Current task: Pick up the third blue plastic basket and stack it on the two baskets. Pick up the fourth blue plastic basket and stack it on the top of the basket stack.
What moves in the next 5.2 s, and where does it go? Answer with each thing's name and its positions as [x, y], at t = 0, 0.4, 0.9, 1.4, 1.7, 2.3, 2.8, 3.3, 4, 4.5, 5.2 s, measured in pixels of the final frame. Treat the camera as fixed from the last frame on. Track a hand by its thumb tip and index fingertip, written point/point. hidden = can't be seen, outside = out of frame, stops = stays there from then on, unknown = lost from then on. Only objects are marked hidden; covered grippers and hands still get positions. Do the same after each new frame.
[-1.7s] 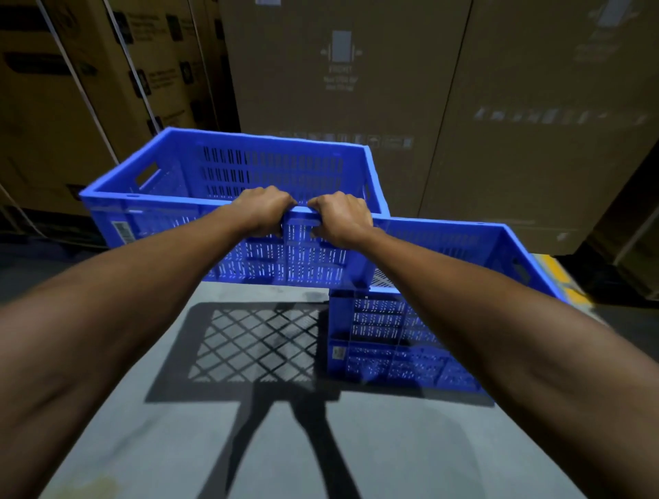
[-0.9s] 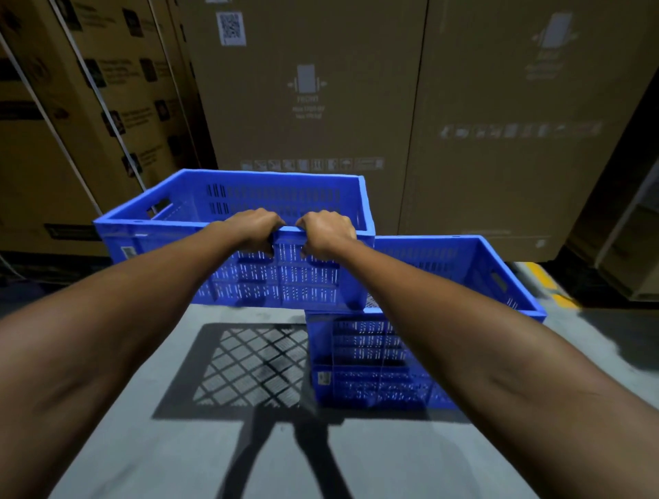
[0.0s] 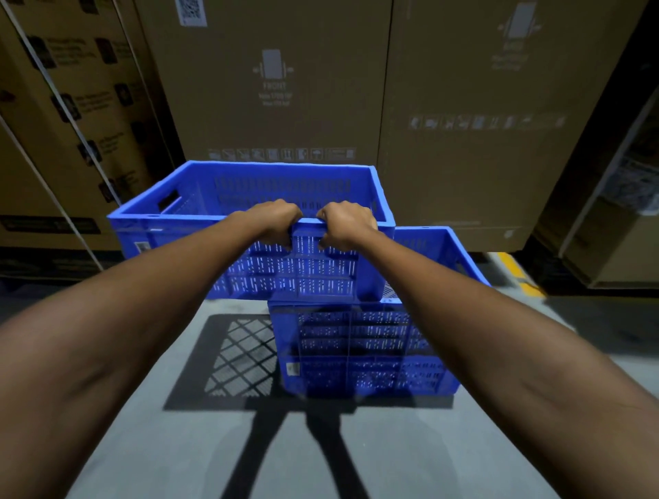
blue plastic basket: [263, 228] [285, 229] [326, 232] [334, 233] [394, 234] [390, 233] [391, 233] [383, 232] stops
left hand: [289, 250]/[294, 234] [315, 250]/[320, 233] [368, 252]/[367, 229] [313, 206]/[295, 225] [378, 209]/[360, 228] [363, 197]/[347, 186] [360, 204]/[353, 197] [344, 155]/[335, 134] unknown
right hand: [319, 246]/[323, 231] [346, 246]/[350, 230] [378, 245]/[399, 230] [329, 219]/[363, 233] [401, 213]/[430, 231] [374, 197]/[385, 212] [380, 206]/[394, 226] [371, 182]/[397, 174] unknown

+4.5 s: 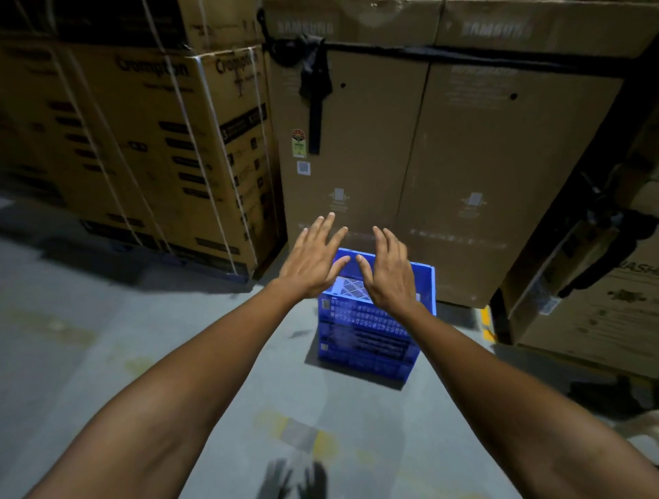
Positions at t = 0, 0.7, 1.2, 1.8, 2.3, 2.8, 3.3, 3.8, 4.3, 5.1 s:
left hand: [347, 256]/[340, 226] outside unknown
right hand: [360, 254]/[378, 229] outside unknown

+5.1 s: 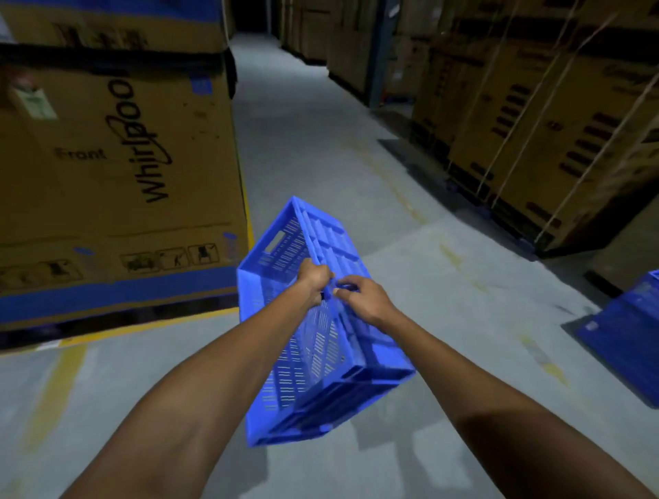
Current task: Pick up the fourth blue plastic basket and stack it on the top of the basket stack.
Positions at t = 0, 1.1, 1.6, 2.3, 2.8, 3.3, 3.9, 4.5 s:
blue plastic basket: [314, 329] [557, 265] [580, 226] [615, 193] outside outside [640, 235] [641, 237]
left hand: [330, 278]/[329, 267] [562, 242]/[555, 228] [587, 199]/[587, 196] [641, 209]/[652, 198] outside outside outside outside
right hand: [334, 296]/[338, 288] [603, 255]/[620, 241] [643, 236]/outside [650, 203]/outside outside outside outside outside

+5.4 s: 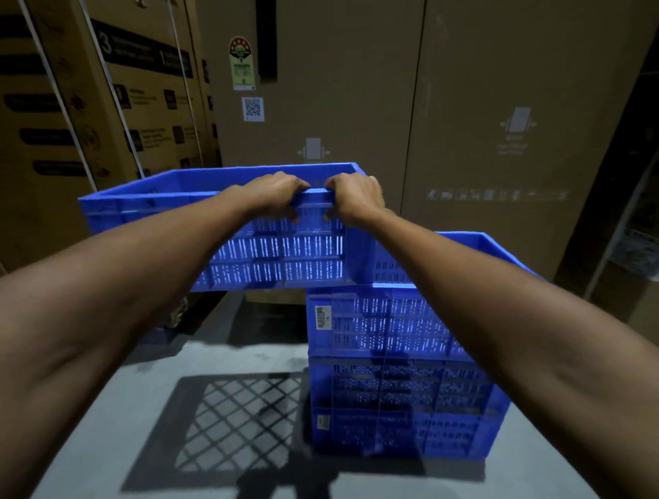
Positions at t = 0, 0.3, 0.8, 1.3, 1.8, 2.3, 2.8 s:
blue plastic basket: [242, 224] [252, 221] [304, 219] [367, 224] [392, 222] [436, 226] [433, 226]
left hand: [297, 219]/[307, 198] [308, 218]/[317, 197] [358, 218]/[365, 198] [424, 218]/[427, 196] [430, 192]/[393, 198] [476, 193]/[439, 203] [432, 178]/[411, 185]
right hand: [325, 214]/[330, 199] [335, 214]/[340, 198] [387, 212]/[393, 199] [444, 187]/[469, 208] [476, 183]/[493, 206] [492, 182]/[490, 205] [465, 183]/[468, 199]

